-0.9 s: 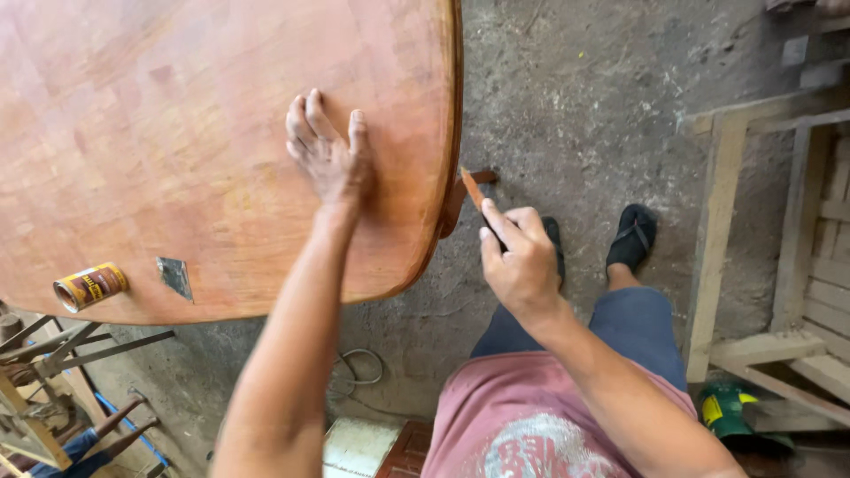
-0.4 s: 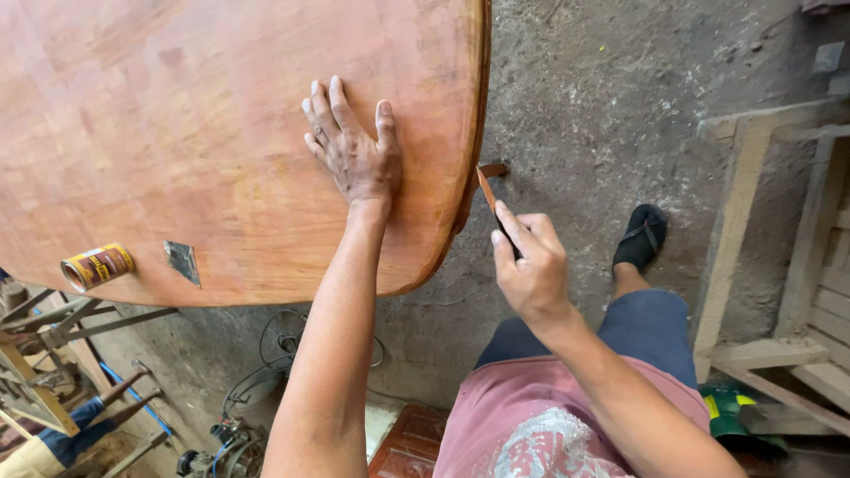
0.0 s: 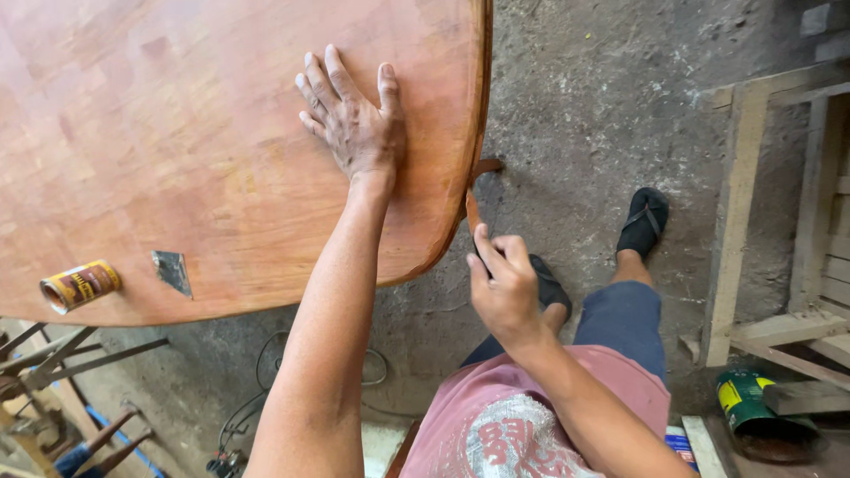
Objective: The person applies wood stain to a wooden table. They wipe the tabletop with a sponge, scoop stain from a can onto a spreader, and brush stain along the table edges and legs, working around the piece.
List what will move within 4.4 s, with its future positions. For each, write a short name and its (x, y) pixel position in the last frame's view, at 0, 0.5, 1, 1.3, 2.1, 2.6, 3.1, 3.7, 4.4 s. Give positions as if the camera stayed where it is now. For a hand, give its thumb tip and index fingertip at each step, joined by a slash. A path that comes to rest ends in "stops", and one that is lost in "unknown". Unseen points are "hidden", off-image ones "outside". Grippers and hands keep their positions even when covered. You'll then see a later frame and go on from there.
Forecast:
narrow stain-coated spreader with black handle: (477, 227) (482, 164) (510, 160) (479, 219) (499, 213) (509, 216) (483, 104) (512, 102) (559, 128)
left hand: (387, 70)/(325, 50) (387, 67)/(325, 48) (389, 67)/(326, 47) (389, 67)/(326, 47) (391, 65)/(328, 46) (391, 66)/(329, 47) (396, 64)/(330, 45) (401, 63)/(333, 42) (404, 64)/(336, 46)
right hand: (479, 252)/(484, 221) (480, 189)/(488, 165) (522, 187)/(520, 161) (473, 245)/(477, 217) (489, 237)/(497, 206) (517, 232)/(517, 204) (487, 115)/(484, 89) (521, 115)/(514, 96) (572, 152)/(556, 130)

